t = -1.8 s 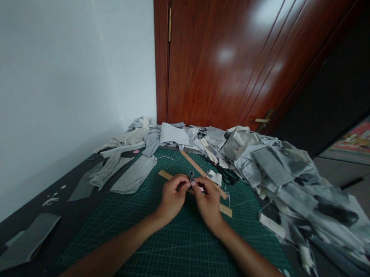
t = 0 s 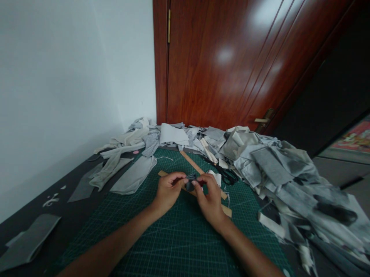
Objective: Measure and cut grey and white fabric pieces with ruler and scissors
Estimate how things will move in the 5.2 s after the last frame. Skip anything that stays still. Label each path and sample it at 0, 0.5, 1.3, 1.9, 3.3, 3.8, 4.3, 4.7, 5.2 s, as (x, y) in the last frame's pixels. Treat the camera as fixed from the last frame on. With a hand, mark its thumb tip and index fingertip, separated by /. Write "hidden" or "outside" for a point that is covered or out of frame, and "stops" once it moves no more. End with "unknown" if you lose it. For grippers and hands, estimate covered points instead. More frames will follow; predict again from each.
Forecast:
small dark grey fabric piece: (190, 183) (191, 182) (192, 182) (191, 187) (184, 191) (183, 196) (187, 194) (184, 198) (186, 194)
left hand: (186, 179)/(188, 180) (190, 181)/(189, 183) (188, 178)/(184, 179) (191, 180)/(185, 180) (189, 178)/(186, 181) (191, 184)/(187, 187) (192, 181)/(189, 189) (192, 183)/(188, 187) (191, 184)/(190, 186)
right hand: (195, 183)/(195, 182) (189, 187)/(192, 183) (203, 179)/(202, 174) (197, 180)/(199, 178) (191, 198)/(187, 179) (191, 196)/(183, 194) (192, 192)/(187, 193) (188, 195)/(185, 194) (190, 189)/(192, 188)

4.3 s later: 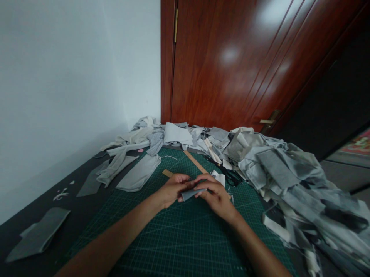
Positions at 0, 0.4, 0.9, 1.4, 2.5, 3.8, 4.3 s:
small dark grey fabric piece: (191, 193) (188, 197) (190, 193) (192, 191) (194, 187) (192, 176) (193, 181)
left hand: (197, 180)/(194, 188) (197, 182)/(192, 186) (196, 183)/(194, 185) (196, 184)/(197, 185) (198, 185)/(199, 184) (194, 179)/(192, 182) (189, 180)/(193, 181)
right hand: (197, 192)/(192, 192) (193, 194)/(189, 193) (195, 188)/(197, 187) (196, 185)/(199, 183) (198, 183)/(199, 173) (195, 193)/(187, 194) (195, 187)/(196, 178)

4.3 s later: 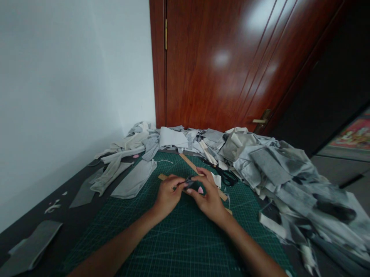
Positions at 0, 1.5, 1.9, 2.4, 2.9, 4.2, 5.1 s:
small dark grey fabric piece: (188, 184) (190, 188) (189, 189) (190, 183) (192, 186) (191, 190) (188, 194)
left hand: (185, 183)/(188, 184) (187, 186)/(189, 186) (190, 185)/(189, 187) (191, 186)/(190, 184) (189, 186)/(190, 187) (191, 187)/(192, 181) (193, 189)/(188, 189)
right hand: (190, 190)/(191, 181) (193, 183)/(193, 191) (193, 184)/(193, 190) (193, 185)/(192, 189) (188, 192)/(189, 189) (194, 184)/(193, 188) (192, 185)/(192, 189)

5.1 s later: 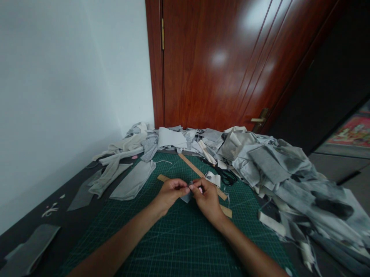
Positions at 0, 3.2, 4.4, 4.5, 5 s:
small dark grey fabric piece: (187, 195) hidden (233, 189) stops
long grey fabric strip: (84, 193) (75, 198) (182, 189) (180, 193) (153, 218)
left hand: (193, 190)/(188, 189) (109, 166)/(97, 168) (176, 172)/(170, 161) (174, 171)/(170, 162) (162, 189)/(159, 190)

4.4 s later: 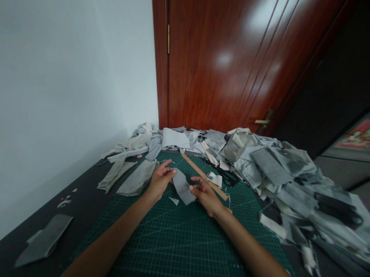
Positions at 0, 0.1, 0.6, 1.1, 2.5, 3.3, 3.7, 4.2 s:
long grey fabric strip: (183, 187) (181, 190) (155, 212) (158, 200) (147, 170) stops
white rectangular fabric piece: (176, 138) (176, 138) (176, 138) (176, 138) (176, 138) (178, 173) (171, 175) (174, 215)
left hand: (178, 171)/(173, 161) (177, 170)/(173, 161) (164, 186)/(162, 187) (168, 175)/(167, 173) (169, 155)/(168, 150) (168, 184)/(173, 180) (158, 174)/(160, 167) (161, 186)/(161, 180)
right hand: (189, 187)/(190, 182) (187, 192)/(187, 185) (172, 213)/(167, 201) (191, 209)/(178, 212) (160, 222)/(166, 206) (186, 193)/(181, 184) (186, 192)/(186, 184) (195, 195)/(199, 199)

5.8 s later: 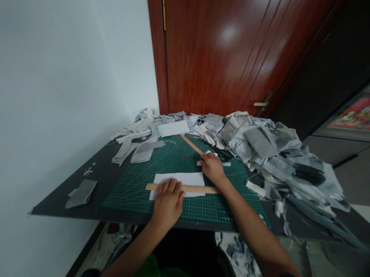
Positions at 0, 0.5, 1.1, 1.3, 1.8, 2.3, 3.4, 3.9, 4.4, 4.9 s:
pink tailor's chalk: (199, 163) (199, 165) (185, 187) hidden hidden hidden hidden hidden hidden hidden
left hand: (182, 193)/(183, 185) (176, 192)/(182, 190) (180, 194)/(182, 191) (179, 194)/(181, 191) (180, 194)/(181, 192) (182, 194)/(186, 190) (180, 195)/(186, 193) (179, 196)/(185, 191) (180, 196)/(184, 192) (176, 191)/(182, 182)
right hand: (200, 162)/(198, 161) (198, 164)/(198, 164) (184, 187)/(183, 190) (189, 180)/(187, 183) (190, 178)/(187, 182) (194, 175)/(195, 170) (190, 183)/(194, 177) (191, 183)/(198, 179) (191, 183)/(195, 177) (191, 183)/(193, 177)

